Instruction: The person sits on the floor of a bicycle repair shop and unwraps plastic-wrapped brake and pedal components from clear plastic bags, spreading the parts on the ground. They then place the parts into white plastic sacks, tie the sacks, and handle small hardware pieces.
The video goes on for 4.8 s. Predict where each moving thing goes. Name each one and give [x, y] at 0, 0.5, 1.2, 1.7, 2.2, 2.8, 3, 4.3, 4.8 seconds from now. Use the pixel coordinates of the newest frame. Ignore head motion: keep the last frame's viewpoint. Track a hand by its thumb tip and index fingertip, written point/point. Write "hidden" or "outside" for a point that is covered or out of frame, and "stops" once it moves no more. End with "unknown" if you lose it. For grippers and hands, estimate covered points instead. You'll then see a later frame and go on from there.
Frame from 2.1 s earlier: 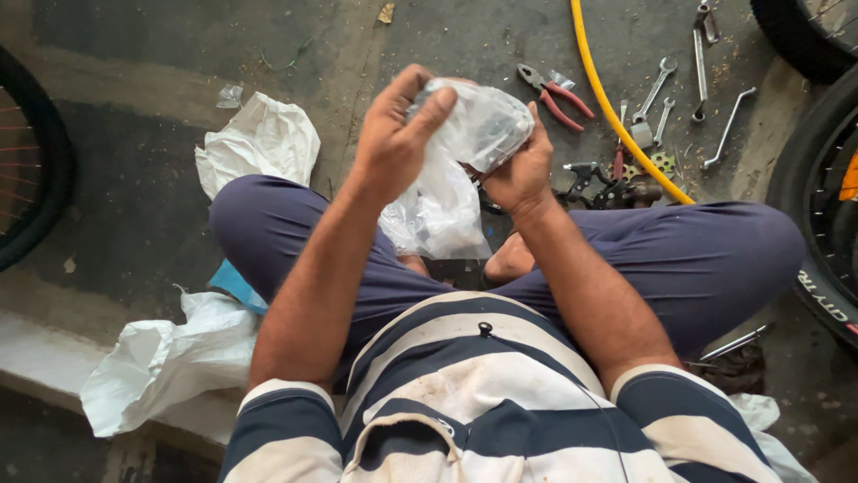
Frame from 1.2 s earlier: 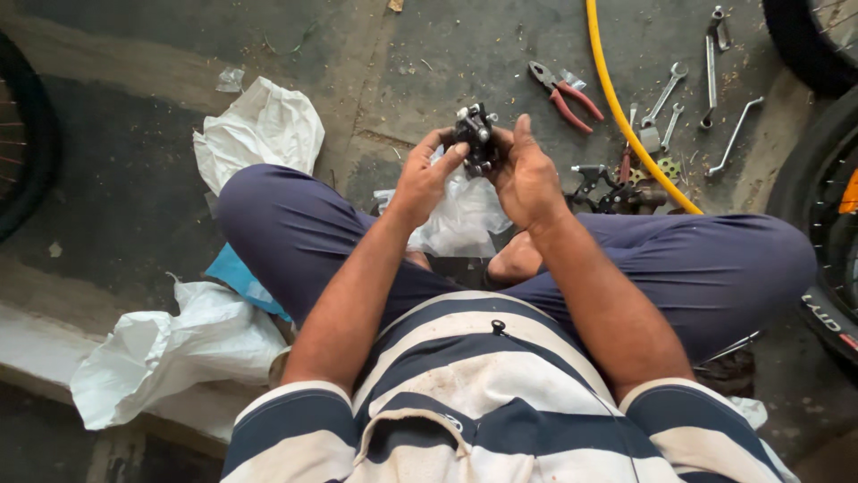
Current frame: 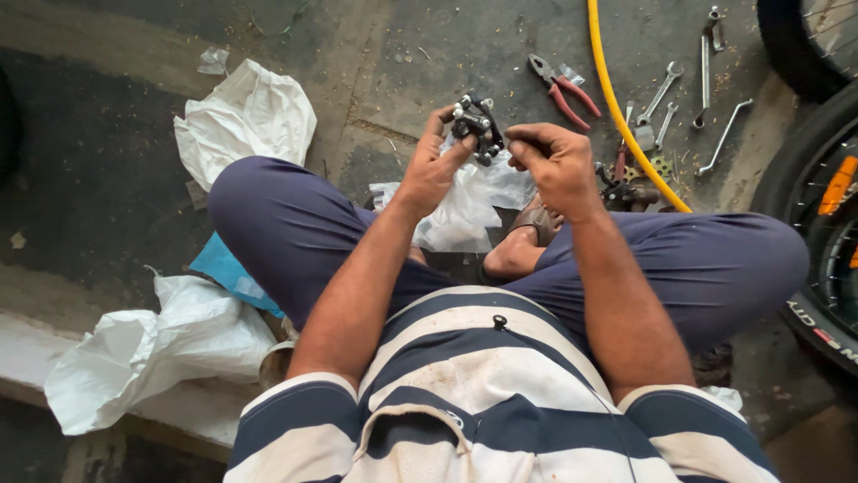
black and silver brake caliper: [476, 129] [481, 132] [483, 139] [478, 142] [473, 140] [679, 265] [727, 294] hidden hidden
bunch of clear plastic bags: [456, 215] [456, 215] [456, 215] [456, 215] [456, 215] [456, 215] [456, 215] [424, 212] [400, 174]
left hand: [472, 139]/[467, 110] [477, 143]/[468, 113] [478, 154]/[471, 121] [471, 155]/[466, 126] [466, 155]/[463, 128] [463, 157]/[459, 156] [463, 182]/[456, 179] unknown
right hand: [509, 147]/[507, 134] [512, 147]/[507, 134] [501, 136]/[521, 154] [497, 152]/[512, 162] [495, 151]/[508, 156] [828, 287]/[818, 289] [735, 294]/[733, 302] [479, 242]/[467, 228] unknown

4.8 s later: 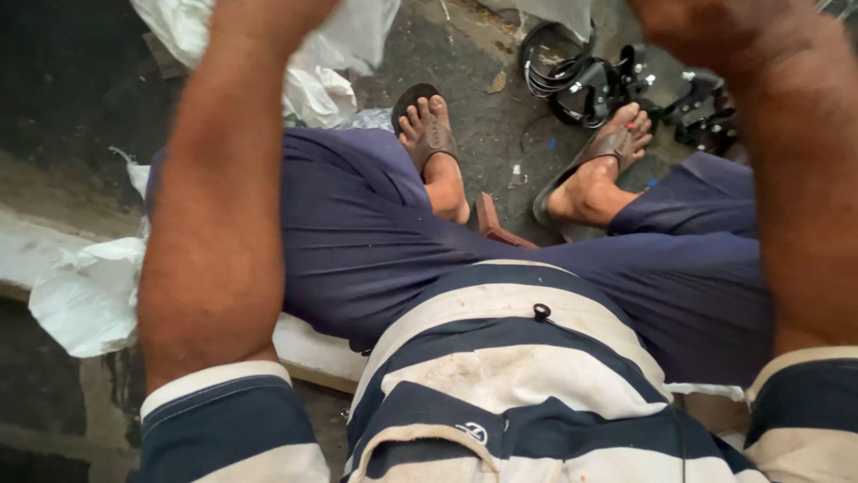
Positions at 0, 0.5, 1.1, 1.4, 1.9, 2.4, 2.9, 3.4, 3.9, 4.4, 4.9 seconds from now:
bunch of clear plastic bags: [459, 88] [438, 10] outside [537, 22] [501, 123] [494, 155] [676, 132] [620, 160] [576, 182] [542, 199] [542, 199]
small clear plastic wrapper: hidden hidden hidden hidden hidden hidden hidden [377, 143] [386, 127] [348, 8] [630, 149]

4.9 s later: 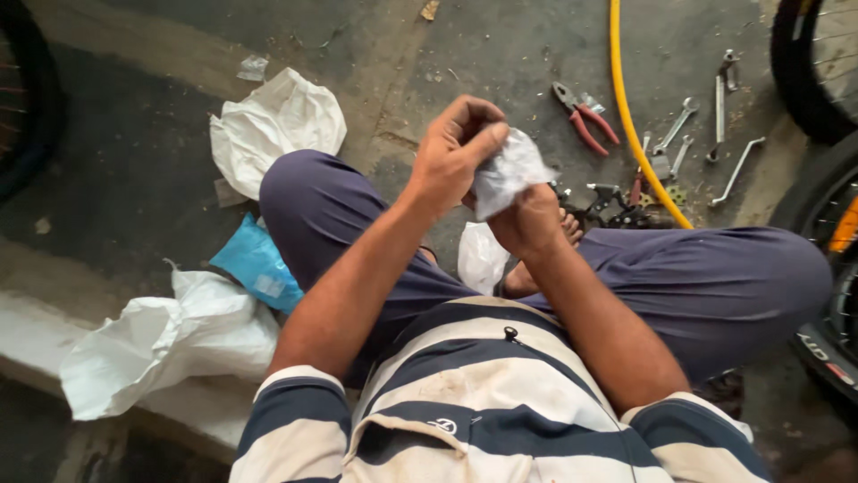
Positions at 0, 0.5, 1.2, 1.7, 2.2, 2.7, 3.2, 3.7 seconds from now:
black and silver brake caliper: hidden [493, 178] [483, 176] [508, 178] [498, 224] [795, 293] [750, 336] [755, 338]
small clear plastic wrapper: [509, 172] [426, 94] [424, 134] [435, 121] [482, 142] [449, 142] hidden hidden
left hand: [510, 132]/[508, 109] [383, 41]/[385, 40] [398, 80]/[400, 79] [400, 87]/[403, 75] [451, 108]/[444, 108] [416, 101]/[411, 102] [469, 258]/[480, 214] [436, 259]/[440, 252]
right hand: [523, 155]/[490, 137] [527, 154]/[481, 168] [492, 191]/[506, 141] [528, 168]/[508, 150] [488, 187]/[481, 183] [800, 239]/[788, 240] [746, 319]/[746, 321] [696, 307]/[710, 306]

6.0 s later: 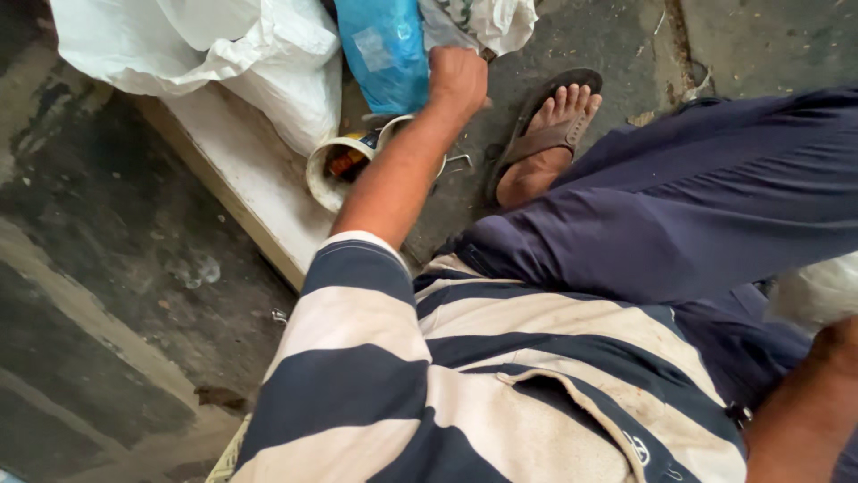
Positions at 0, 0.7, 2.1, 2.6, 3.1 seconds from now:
bunch of clear plastic bags: [818, 293] [819, 276] [848, 252] outside outside
crumpled cream plastic sack: [489, 23] [489, 23] outside outside outside
left hand: [486, 98]/[476, 66] [447, 82]/[446, 66] [812, 43]/outside [829, 92]/outside outside
right hand: [855, 295]/outside [847, 287]/[852, 275] outside outside outside

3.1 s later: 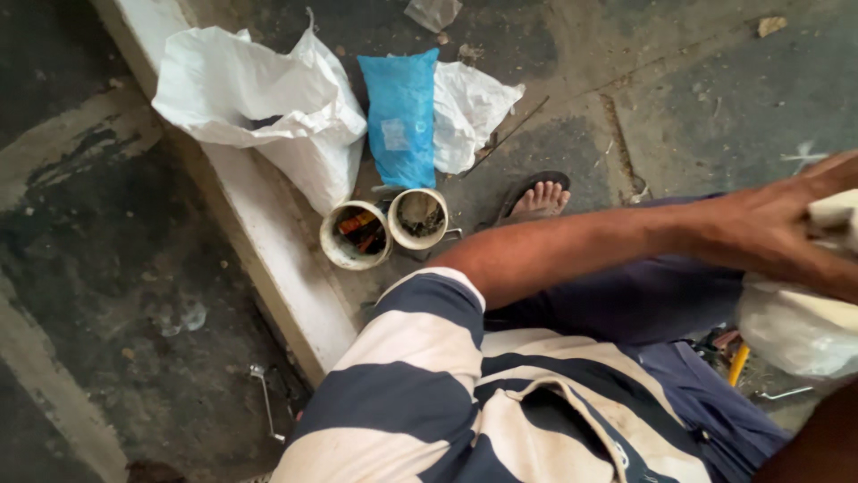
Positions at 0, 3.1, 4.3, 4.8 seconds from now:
large white woven sack: [265, 107] hidden [791, 129] [791, 129]

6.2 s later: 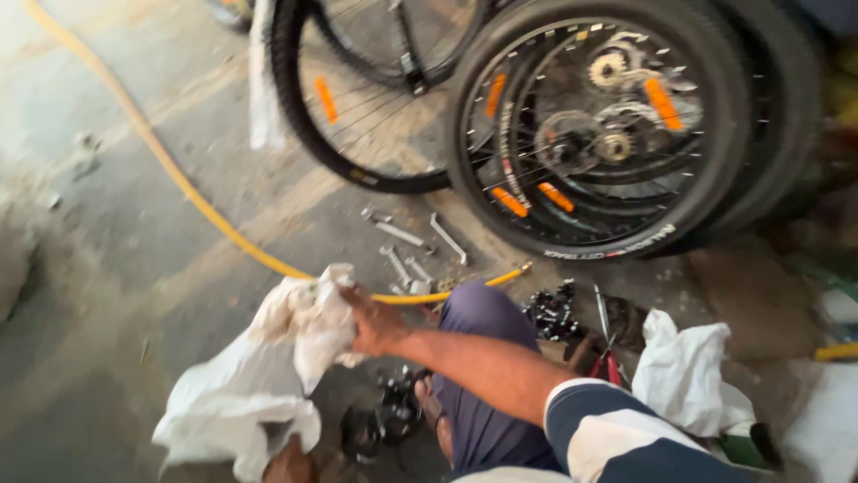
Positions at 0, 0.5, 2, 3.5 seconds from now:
bunch of clear plastic bags: [322, 342] [318, 318] [372, 280] [367, 288]
crumpled cream plastic sack: [298, 311] [295, 288] [393, 239] [351, 242]
large white woven sack: [235, 402] [151, 357] [311, 451] [270, 448]
left hand: [313, 447]/[281, 432] [230, 348]/[215, 359] [378, 393]/[377, 388] [290, 357]/[268, 379]
right hand: [336, 348]/[339, 284] [328, 323]/[334, 267] [378, 291]/[409, 228] [368, 305]/[377, 256]

